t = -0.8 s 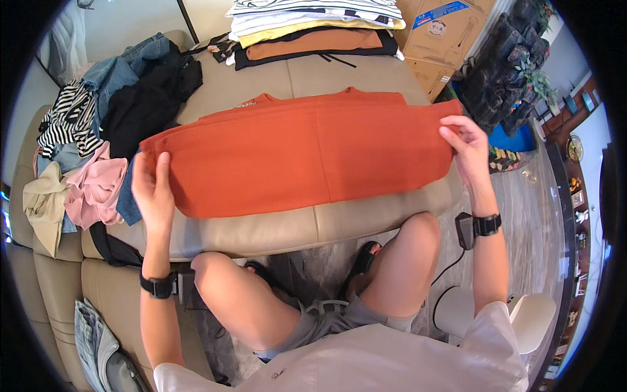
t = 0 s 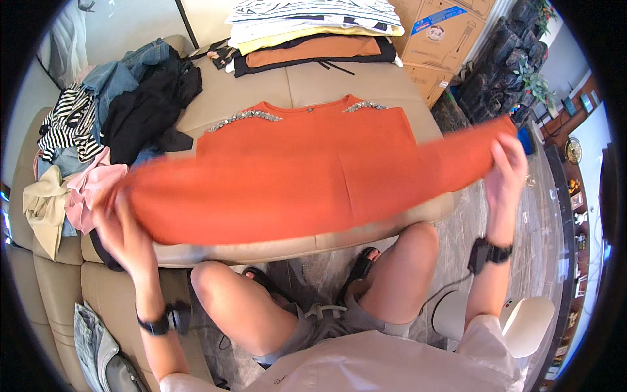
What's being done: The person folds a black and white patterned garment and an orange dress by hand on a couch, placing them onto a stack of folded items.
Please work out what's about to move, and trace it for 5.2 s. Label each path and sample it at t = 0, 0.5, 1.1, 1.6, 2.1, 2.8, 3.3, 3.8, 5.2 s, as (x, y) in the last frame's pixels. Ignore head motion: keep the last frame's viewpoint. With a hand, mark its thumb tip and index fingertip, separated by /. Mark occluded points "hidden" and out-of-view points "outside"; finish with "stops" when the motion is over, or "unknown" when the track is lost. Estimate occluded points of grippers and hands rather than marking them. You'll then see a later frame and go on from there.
orange dress: (306, 174) (303, 160) stops
left hand: (119, 192)/(113, 179) (189, 134)/(189, 138) (193, 172)/(184, 170) (293, 162)/(280, 142) (237, 175)/(211, 152) (236, 178)/(209, 157) (249, 185)/(232, 152) (253, 188)/(236, 153) (292, 173)/(274, 118)
right hand: (493, 147)/(498, 135) (406, 118)/(403, 107) (413, 160)/(410, 148) (326, 172)/(333, 141) (368, 161)/(370, 141) outside unknown

